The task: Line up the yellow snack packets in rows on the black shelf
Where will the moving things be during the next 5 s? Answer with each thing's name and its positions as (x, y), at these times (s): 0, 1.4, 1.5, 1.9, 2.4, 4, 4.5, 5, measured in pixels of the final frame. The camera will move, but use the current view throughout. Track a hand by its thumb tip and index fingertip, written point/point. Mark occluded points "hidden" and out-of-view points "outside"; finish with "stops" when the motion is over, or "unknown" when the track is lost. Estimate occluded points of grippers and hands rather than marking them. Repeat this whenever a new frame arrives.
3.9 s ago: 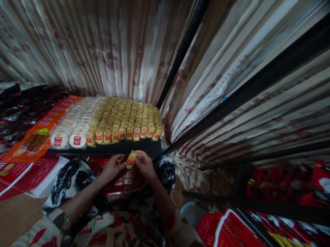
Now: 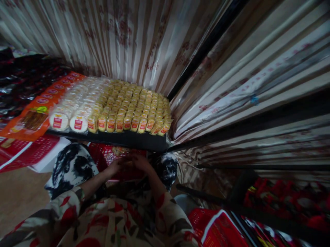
yellow snack packet: (125, 162) (149, 128) stops
left hand: (130, 164)/(130, 161) (146, 132)/(144, 127) (147, 131)/(145, 126) (148, 131)/(147, 129) (149, 130)/(148, 131) unknown
right hand: (132, 158)/(128, 159) (152, 142)/(151, 135) (154, 141)/(153, 133) (154, 140)/(153, 132) (156, 140)/(157, 131) unknown

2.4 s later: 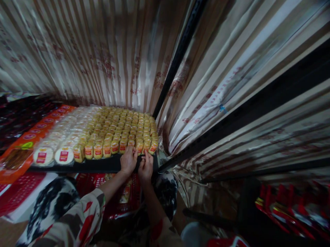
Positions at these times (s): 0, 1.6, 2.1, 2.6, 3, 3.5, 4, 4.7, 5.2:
yellow snack packet: hidden hidden hidden hidden (113, 187) (118, 181) (147, 157) (153, 150) (153, 150)

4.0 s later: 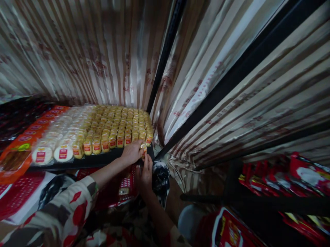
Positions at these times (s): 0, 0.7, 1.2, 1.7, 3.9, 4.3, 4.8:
yellow snack packet: (143, 149) (149, 142) stops
yellow snack packet: hidden hidden hidden hidden (112, 186) (113, 183) (122, 166)
left hand: (142, 149)/(145, 143) (150, 145)/(153, 140) unknown
right hand: (139, 166)/(145, 154) (142, 157)/(150, 145) (140, 155)/(143, 145) (141, 157)/(144, 147) (120, 182)/(114, 179) (123, 181)/(117, 177) (125, 169)/(128, 161)

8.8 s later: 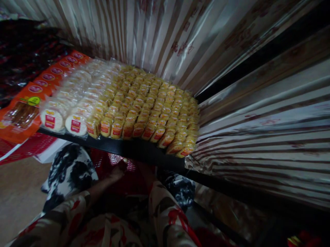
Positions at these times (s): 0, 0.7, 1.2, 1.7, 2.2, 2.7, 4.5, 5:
yellow snack packet: hidden (127, 168) (130, 176) (154, 156) (166, 148) (166, 146) stops

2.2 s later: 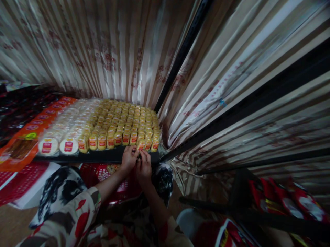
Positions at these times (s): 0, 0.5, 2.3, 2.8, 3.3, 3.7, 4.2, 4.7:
yellow snack packet: hidden hidden hidden hidden (119, 175) (120, 170) (132, 145) (134, 143)
left hand: (137, 151)/(137, 149) (138, 150)/(137, 151) (121, 174)/(122, 175) unknown

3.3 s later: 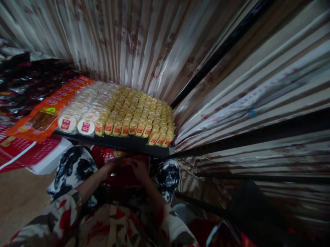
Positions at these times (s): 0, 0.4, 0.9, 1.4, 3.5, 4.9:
yellow snack packet: (125, 162) (129, 159) (144, 137) (147, 135) stops
left hand: (124, 162)/(125, 160) (129, 167)/(129, 160) (141, 143)/(141, 136) (146, 140)/(143, 136) unknown
right hand: (132, 163)/(128, 162) (135, 161)/(133, 154) (149, 151)/(149, 143) (154, 148)/(152, 140) unknown

